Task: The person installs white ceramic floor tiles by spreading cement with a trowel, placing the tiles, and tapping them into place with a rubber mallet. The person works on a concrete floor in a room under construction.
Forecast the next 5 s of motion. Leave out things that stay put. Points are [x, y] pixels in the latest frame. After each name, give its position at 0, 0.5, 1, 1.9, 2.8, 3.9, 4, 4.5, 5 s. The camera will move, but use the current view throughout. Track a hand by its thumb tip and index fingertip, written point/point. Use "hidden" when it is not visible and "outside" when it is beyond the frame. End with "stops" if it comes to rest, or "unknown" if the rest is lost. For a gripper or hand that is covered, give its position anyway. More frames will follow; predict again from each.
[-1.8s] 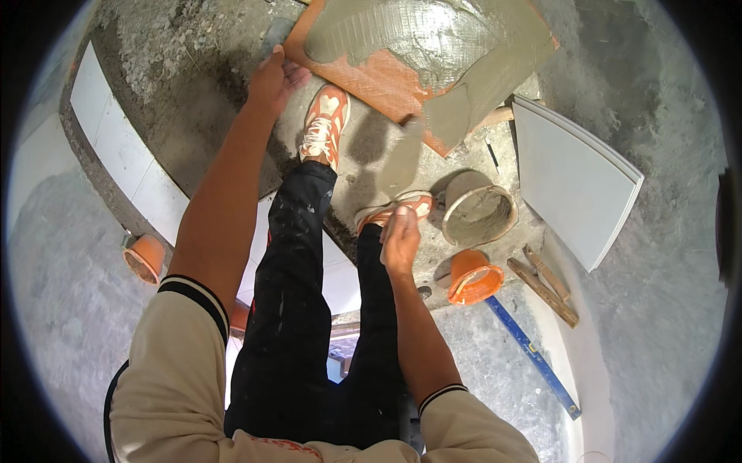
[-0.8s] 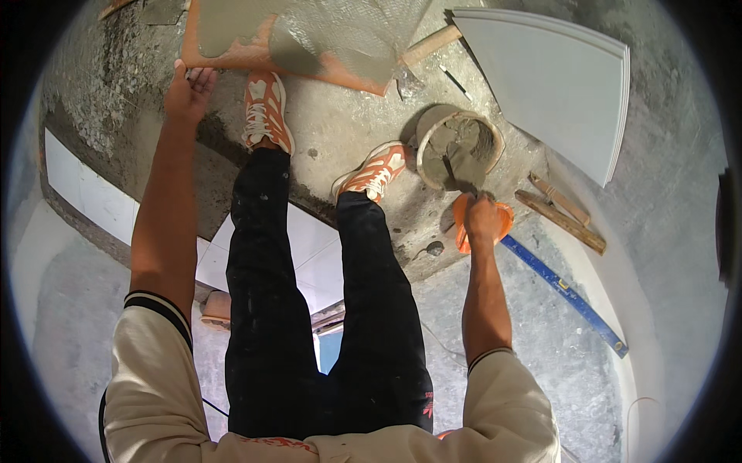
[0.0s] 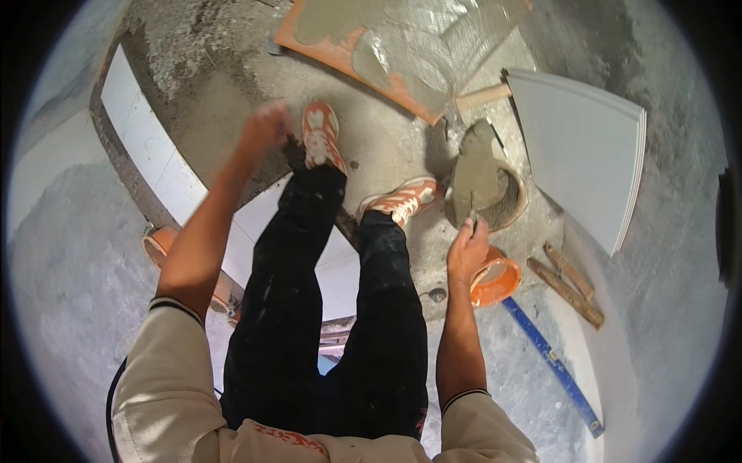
pointed trowel with wooden handle: [475, 179] [425, 107] [347, 75] [344, 5] outside [389, 93] [382, 86] [381, 92] [392, 150]
left hand: [283, 114]/[288, 117] [330, 255]/[312, 218] [332, 251]/[316, 216] [330, 245]/[316, 214] [338, 252]/[320, 219] [339, 258]/[320, 222] [338, 258]/[321, 221] [335, 258]/[318, 221] [331, 259]/[316, 222]
right hand: [468, 219]/[473, 218] [427, 146]/[413, 154] [341, 112]/[352, 125] [368, 17]/[388, 20] [395, 4]/[412, 21] [385, 133]/[389, 136] [376, 130]/[382, 133] [369, 136]/[386, 138] [389, 190]/[391, 197]

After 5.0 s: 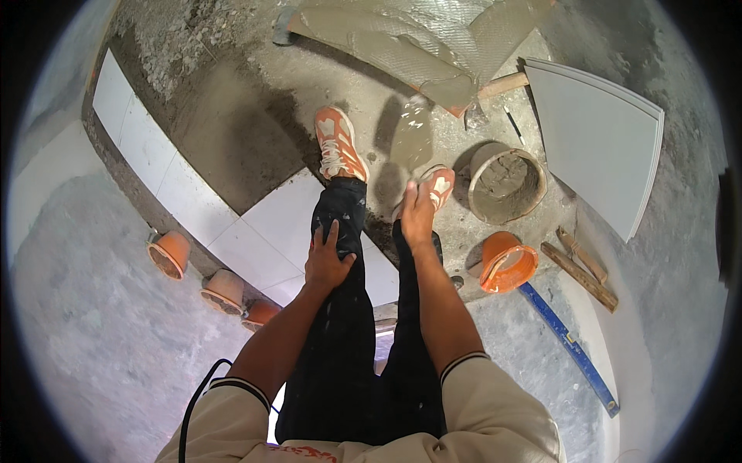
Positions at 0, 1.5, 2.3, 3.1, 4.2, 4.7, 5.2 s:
pointed trowel with wooden handle: [412, 141] [532, 90] outside outside outside outside outside
left hand: [353, 258]/[335, 220] [353, 257]/[335, 218] [357, 248]/[337, 210] [344, 237]/[331, 206] stops
right hand: [412, 183]/[412, 190] [532, 124]/[532, 131] [373, 19]/[375, 37] outside [517, 4]/[526, 22] outside outside

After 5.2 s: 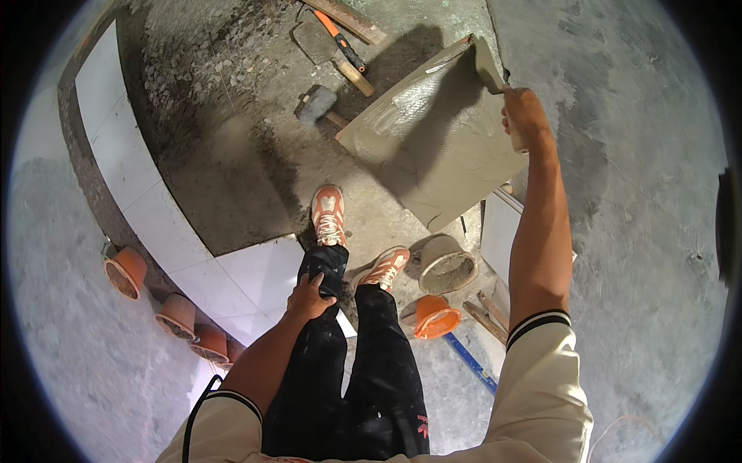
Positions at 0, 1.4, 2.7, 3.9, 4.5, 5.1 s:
pointed trowel with wooden handle: [490, 72] [520, 165] [481, 158] [470, 154] [347, 171] [378, 185]
right hand: [503, 85]/[504, 105] [528, 184]/[519, 194] [490, 181]/[477, 187] [470, 179]/[461, 187] [361, 204]/[371, 198] [380, 220]/[386, 217]

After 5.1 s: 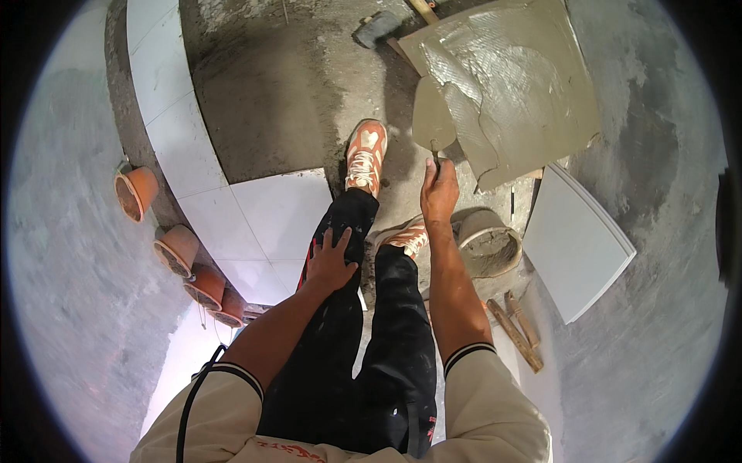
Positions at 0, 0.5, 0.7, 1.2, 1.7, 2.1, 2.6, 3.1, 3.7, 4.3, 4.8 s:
pointed trowel with wooden handle: [432, 123] [451, 197] [465, 192] [491, 277] [497, 237] [593, 188] [567, 140] [608, 107] outside [423, 13] [497, 260]
left hand: [355, 267]/[347, 228] [348, 265]/[344, 226] [347, 264]/[343, 226] [347, 260]/[343, 220] [348, 260]/[342, 220] [354, 258]/[345, 219] [336, 196]/[326, 182] [306, 182]/[304, 176] [308, 196]/[308, 193] [313, 206]/[312, 201] [319, 215]/[316, 205]
right hand: [427, 163]/[435, 163] [447, 221]/[451, 225] [454, 219]/[456, 225] [467, 292]/[464, 297] [491, 231]/[477, 233] [592, 192]/[580, 192] [554, 182]/[559, 179] [630, 126]/[630, 141] outside/[606, 3] outside [477, 282]/[486, 283]

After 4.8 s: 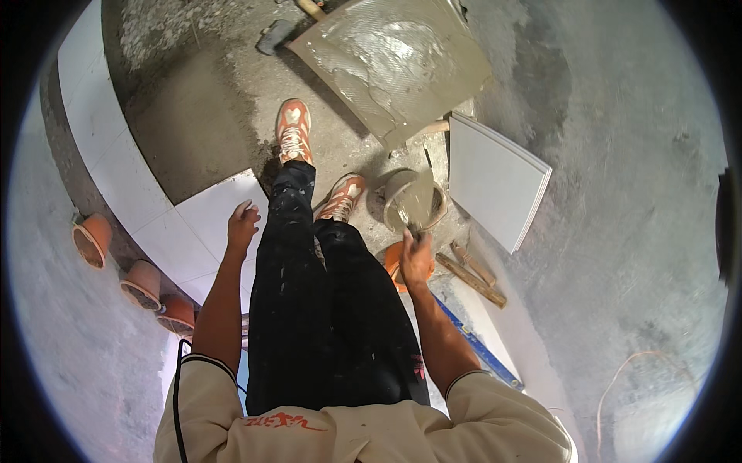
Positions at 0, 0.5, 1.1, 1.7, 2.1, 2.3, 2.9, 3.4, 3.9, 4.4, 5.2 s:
white ceramic tile with cement-coated back: [392, 60] [392, 60] [391, 58] [365, 111] [382, 103] [401, 86] [436, 60] [436, 6] [182, 99] [189, 141] [187, 136]
left hand: [255, 208]/[252, 201] [271, 119]/[271, 113] outside/[344, 2] [280, 66]/[283, 81] [303, 34]/[304, 41] [316, 13]/[317, 16] [335, 12]/outside [330, 7]/[310, 7] [179, 169]/[188, 175] [212, 194]/[224, 197] [202, 176]/[213, 181]
right hand: [405, 232]/[416, 232] [437, 190]/[431, 189] [444, 121]/[439, 115] [452, 169]/[442, 163] [483, 146]/[478, 141] [501, 126]/[495, 124] [513, 114]/[510, 109] [533, 81]/[535, 81] outside [171, 78]/[174, 67] [159, 86]/[160, 75]

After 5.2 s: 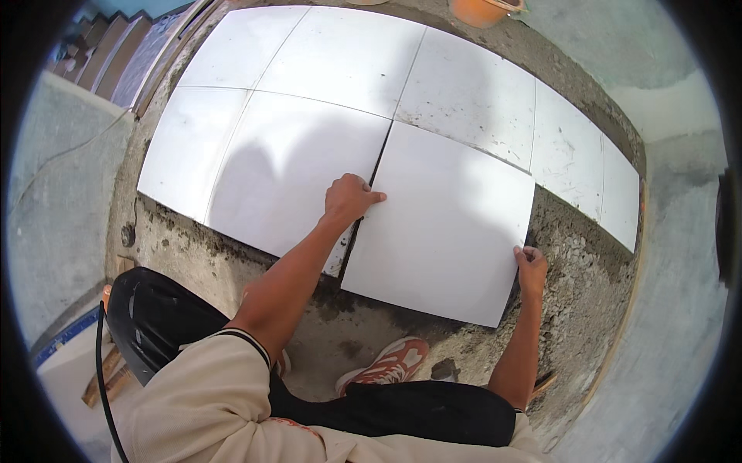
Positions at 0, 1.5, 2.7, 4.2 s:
left hand: [385, 199]/[365, 196] [379, 186]/[366, 198] [375, 182]/[371, 189] [372, 194]/[364, 194]

